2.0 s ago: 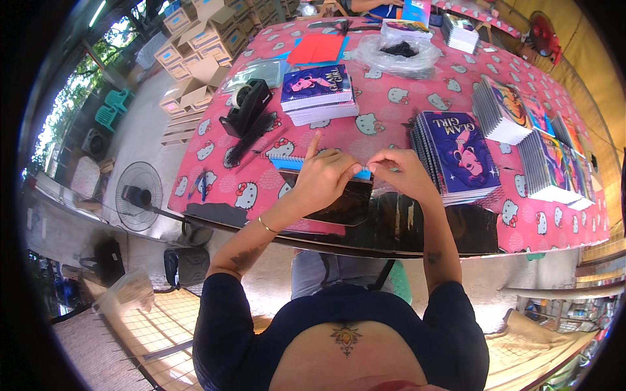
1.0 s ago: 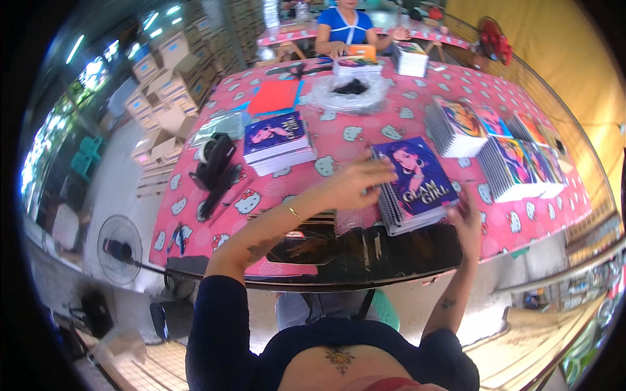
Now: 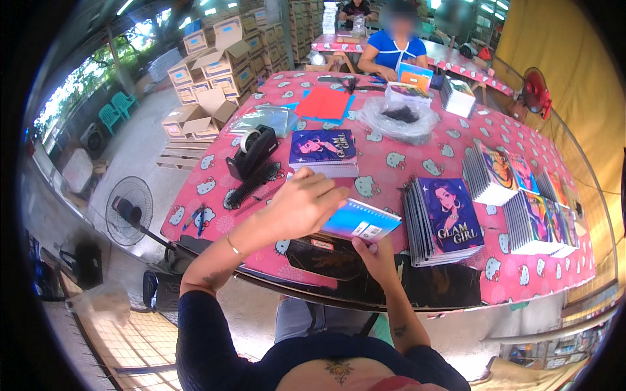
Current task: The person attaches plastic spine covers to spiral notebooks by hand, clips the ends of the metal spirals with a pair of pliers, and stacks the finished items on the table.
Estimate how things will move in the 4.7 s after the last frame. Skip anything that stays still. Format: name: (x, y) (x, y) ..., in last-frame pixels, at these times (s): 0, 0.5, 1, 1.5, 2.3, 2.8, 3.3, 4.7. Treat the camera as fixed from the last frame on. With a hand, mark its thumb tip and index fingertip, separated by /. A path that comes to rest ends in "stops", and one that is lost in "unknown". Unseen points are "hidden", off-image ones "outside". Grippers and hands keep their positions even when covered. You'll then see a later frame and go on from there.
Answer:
purple Glam Girl notebook: (347, 217) (358, 231) (353, 230) (351, 230) (353, 230) (349, 229) (349, 229) (327, 230)
black spiral coil: (256, 202) (256, 202) (280, 218) (277, 229) (281, 218) (296, 218) (310, 217) (325, 222)
left hand: (335, 208)/(342, 193) (292, 199)/(292, 193) (295, 214)/(294, 207) (298, 227)/(296, 222) (333, 255)/(311, 220) (332, 253)/(320, 216) (338, 244)/(329, 205) (359, 243)/(352, 201)
right hand: (356, 240)/(363, 227) (374, 240)/(385, 222) (319, 226)/(318, 218) (318, 223)/(318, 218) (328, 224)/(327, 219) (347, 232)/(343, 224) (345, 230)/(341, 216) (359, 241)/(354, 232)

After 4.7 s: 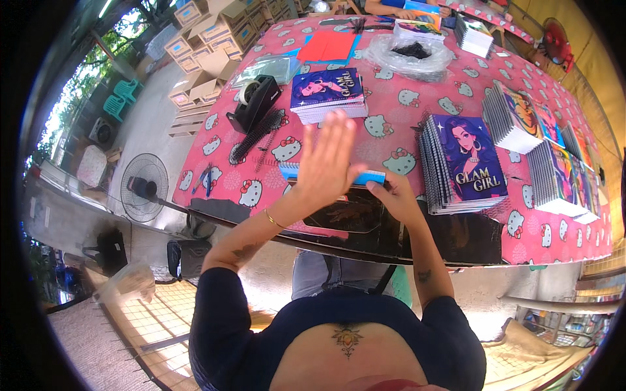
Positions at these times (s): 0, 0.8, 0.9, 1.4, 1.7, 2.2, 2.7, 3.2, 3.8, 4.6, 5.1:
purple Glam Girl notebook: (333, 175) (329, 175) (327, 176) (352, 159) (490, 146) (537, 134) (474, 160) (468, 156) stops
purple Glam Girl notebook: (326, 87) (326, 87) (326, 87) (326, 87) (326, 87) (326, 87) (326, 87) (324, 86) (366, 141) (336, 177) (349, 176)
black spiral coil: (315, 164) (327, 169) (327, 168) (348, 136) (436, 124) (553, 123) hidden hidden hidden hidden hidden
black spiral coil: (266, 150) (266, 150) (266, 150) (266, 150) (266, 150) (266, 150) (266, 150) (266, 150) (266, 150) (266, 150) (267, 135)
left hand: (370, 188)/(358, 142) (368, 187)/(365, 160) (364, 179)/(360, 169) (346, 147)/(354, 132) (441, 166)/(465, 169) (531, 99)/(534, 74) (472, 130)/(453, 120) (327, 103)/(327, 89) (349, 118)/(353, 104) (305, 177)/(304, 154) (283, 128)/(277, 116)
right hand: (370, 185)/(364, 176) (374, 184)/(370, 176) (379, 177)/(376, 174) (430, 182)/(445, 164) (490, 202)/(508, 184) (500, 167)/(519, 151) (482, 195)/(492, 175) (450, 204)/(460, 186) (391, 168)/(407, 143) (366, 190)/(379, 161) (324, 181)/(323, 163)

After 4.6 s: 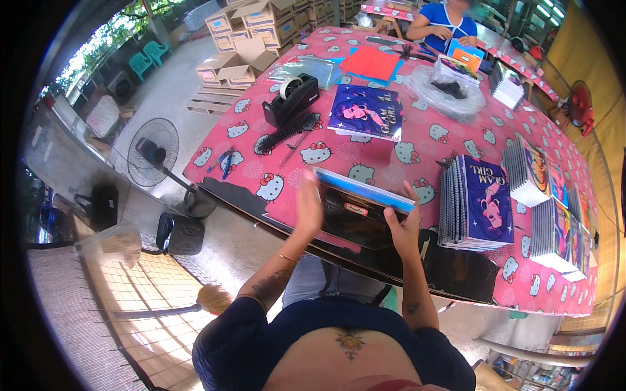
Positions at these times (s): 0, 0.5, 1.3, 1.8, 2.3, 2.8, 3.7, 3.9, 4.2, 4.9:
purple Glam Girl notebook: (364, 192) (382, 194) (382, 194) (380, 190) (374, 192) (373, 190) (371, 193) (367, 192) (368, 191) (356, 188)
black spiral coil: (294, 149) (304, 133) (311, 175) (309, 170) (310, 173) (320, 170) (333, 176) (338, 176) (347, 175) (352, 176)
left hand: (336, 184)/(338, 162) (319, 131)/(317, 117) (327, 178)/(326, 168) (346, 184)/(342, 159) (354, 214)/(342, 174) (358, 218)/(350, 178) (370, 220)/(374, 177) (372, 225)/(375, 181) (381, 229)/(386, 188) (388, 218)/(390, 173)
right hand: (389, 210)/(406, 185) (356, 193)/(361, 175) (347, 182)/(348, 178) (357, 183)/(360, 180) (378, 194)/(376, 185) (378, 192)/(373, 183) (392, 200)/(407, 178) (391, 200)/(405, 178) (394, 206)/(390, 197) (383, 208)/(380, 199)

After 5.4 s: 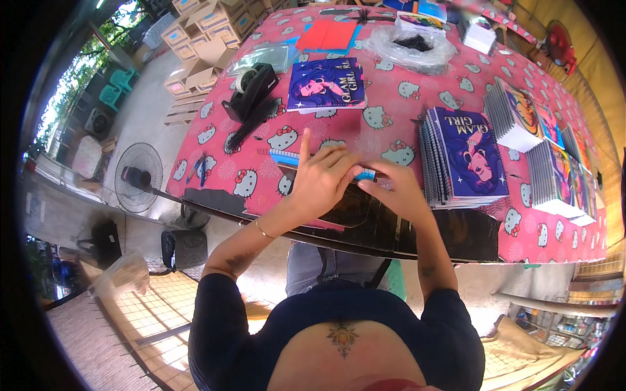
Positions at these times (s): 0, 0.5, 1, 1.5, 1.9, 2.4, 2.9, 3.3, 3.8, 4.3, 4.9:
purple Glam Girl notebook: (323, 166) (319, 166) (485, 128) (473, 153) stops
purple Glam Girl notebook: (325, 84) (325, 84) (325, 84) (329, 82) (336, 88) (353, 153) (354, 164) (366, 166) stops
black spiral coil: hidden hidden hidden hidden hidden hidden hidden hidden (276, 131) (269, 158) (278, 166)
left hand: (360, 176)/(359, 155) (356, 177)/(358, 168) (433, 151)/(456, 148) (340, 109)/(346, 91) (326, 81)/(338, 68) (337, 151)/(358, 135) (288, 141)/(278, 125) (273, 128)/(269, 125) (283, 128)/(281, 125) (298, 167)/(297, 152) (298, 166)/(297, 160)
right hand: (368, 178)/(364, 166) (367, 172)/(372, 169) (497, 192)/(515, 177) (522, 221)/(539, 207) (399, 169)/(421, 136) (368, 186)/(378, 169) (368, 182)/(381, 161) (382, 180)/(393, 159) (315, 166)/(314, 155) (315, 159)/(315, 153) (311, 161)/(314, 156)

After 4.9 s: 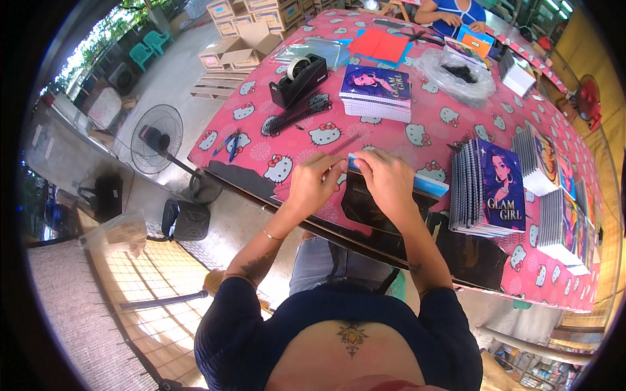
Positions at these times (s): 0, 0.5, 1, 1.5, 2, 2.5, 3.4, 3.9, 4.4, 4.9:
purple Glam Girl notebook: (398, 177) (397, 177) (398, 176) (394, 175) (394, 175) (408, 180) (391, 179) (383, 177) (380, 174) (386, 175)
black spiral coil: (323, 159) (330, 159) (330, 152) (318, 154) (329, 157) (341, 160) (372, 165) (379, 167) (381, 169) (384, 169)
left hand: (343, 164)/(342, 158) (347, 168)/(343, 155) (359, 168)/(355, 138) (370, 198)/(356, 156) (376, 185)/(370, 139) (390, 191)/(384, 145) (399, 215)/(407, 171) (406, 216)/(412, 168) (413, 225)/(419, 190) (413, 191)/(413, 184)
right hand: (358, 162)/(361, 157) (360, 166)/(360, 159) (372, 165)/(370, 158) (393, 178)/(390, 165) (397, 176)/(393, 167) (422, 189)/(438, 164) (414, 196)/(416, 188) (409, 198)/(407, 187) (409, 199)/(410, 184) (429, 195)/(427, 189)

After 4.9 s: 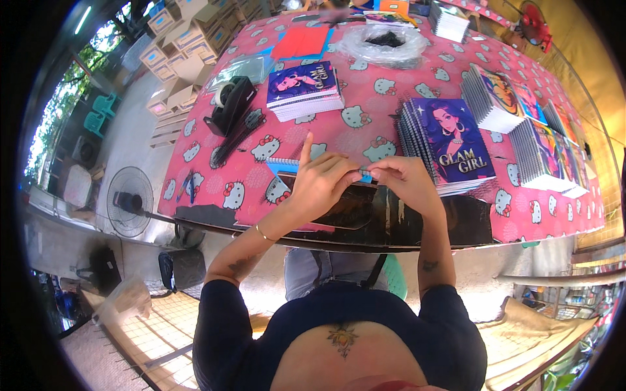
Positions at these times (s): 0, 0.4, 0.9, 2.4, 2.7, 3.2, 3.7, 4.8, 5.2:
purple Glam Girl notebook: (319, 171) (334, 162) (461, 138) (453, 137) stops
purple Glam Girl notebook: (301, 80) (301, 80) (301, 80) (352, 131) (363, 155) (351, 165) (360, 173) (359, 183) (353, 203)
black spiral coil: (319, 165) (341, 146) hidden hidden hidden hidden hidden hidden hidden
bunch of black spiral coils: (238, 139) (238, 139) (238, 139) (238, 139) (238, 139) (238, 139) (236, 139) (273, 65) (285, 47)
left hand: (355, 176)/(353, 169) (338, 149)/(343, 139) (473, 111)/(479, 83) (326, 107)/(337, 85) (350, 154)/(367, 131) (339, 178)/(351, 149) (250, 141)/(249, 134) (251, 86)/(251, 95) (286, 51)/(281, 56)
right hand: (373, 174)/(370, 169) (388, 175)/(402, 152) (491, 143)/(494, 117) (377, 166)/(401, 136) (376, 186)/(379, 173) (368, 191)/(375, 170) (373, 186)/(384, 165) (374, 195)/(384, 176) (368, 209)/(380, 190)

